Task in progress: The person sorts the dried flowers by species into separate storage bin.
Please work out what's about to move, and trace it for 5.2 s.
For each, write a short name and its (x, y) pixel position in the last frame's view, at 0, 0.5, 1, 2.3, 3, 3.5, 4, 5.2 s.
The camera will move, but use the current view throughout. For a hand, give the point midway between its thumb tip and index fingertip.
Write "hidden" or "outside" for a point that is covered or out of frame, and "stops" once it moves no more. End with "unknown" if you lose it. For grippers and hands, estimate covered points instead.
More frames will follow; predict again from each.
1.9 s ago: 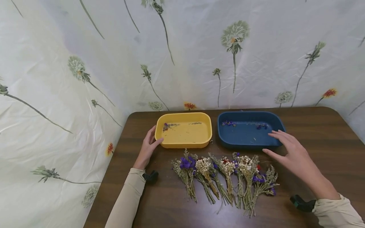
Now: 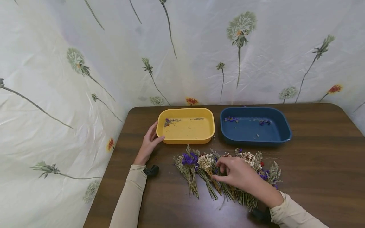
white and red dried flower bunch: (209, 170) (209, 170) (212, 168) (218, 157) (212, 144) (204, 134) (197, 126) (184, 128)
right hand: (220, 171) (217, 176) (218, 174) (224, 159) (218, 148) (212, 137) (205, 130) (196, 131)

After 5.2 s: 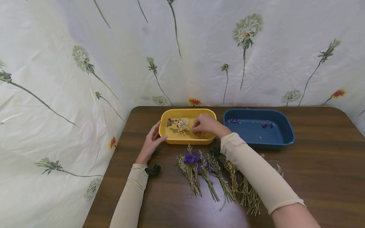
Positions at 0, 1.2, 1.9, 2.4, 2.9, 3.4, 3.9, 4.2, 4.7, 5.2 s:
right hand: (198, 131) (198, 133) (201, 132) (207, 136) (216, 146) (227, 156) (235, 166) (238, 172) (237, 176) (237, 178)

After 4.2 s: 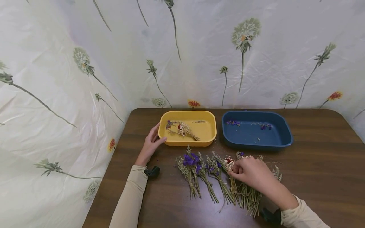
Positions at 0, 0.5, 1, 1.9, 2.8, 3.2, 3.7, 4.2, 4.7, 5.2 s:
white and red dried flower bunch: (231, 174) (231, 172) (231, 172) (228, 166) (225, 153) (222, 146) (217, 138) (213, 133) (211, 128) (203, 127)
right hand: (237, 173) (236, 178) (236, 179) (234, 170) (230, 155) (229, 150) (224, 141) (220, 134) (219, 130) (211, 129)

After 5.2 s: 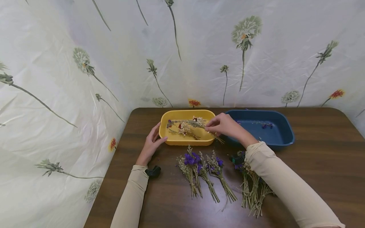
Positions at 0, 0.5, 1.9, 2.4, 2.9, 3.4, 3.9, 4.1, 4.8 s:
white and red dried flower bunch: (204, 127) (196, 125) (186, 128) stops
right hand: (212, 128) (205, 127) (199, 131) (205, 126) (215, 123) (226, 130) (241, 143) (245, 148) (260, 168)

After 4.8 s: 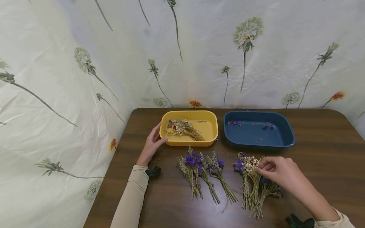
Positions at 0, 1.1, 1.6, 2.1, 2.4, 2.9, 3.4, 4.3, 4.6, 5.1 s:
white and red dried flower bunch: (254, 174) (253, 176) (253, 175) (250, 169) (248, 165) (241, 154) (231, 141) (217, 126) (211, 122) (201, 120)
right hand: (260, 169) (261, 183) (261, 182) (258, 174) (256, 170) (250, 157) (241, 146) (227, 130) (221, 125) (212, 123)

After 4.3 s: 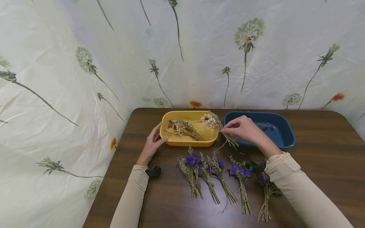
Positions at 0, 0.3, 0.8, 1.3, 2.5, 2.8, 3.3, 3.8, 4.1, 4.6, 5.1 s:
white and red dried flower bunch: (217, 126) (211, 122) (201, 121) (195, 124) (192, 127) stops
right hand: (228, 131) (222, 125) (212, 124) (206, 127) (203, 129) (204, 133) (208, 139) (202, 162) (197, 176) (199, 183) (198, 183)

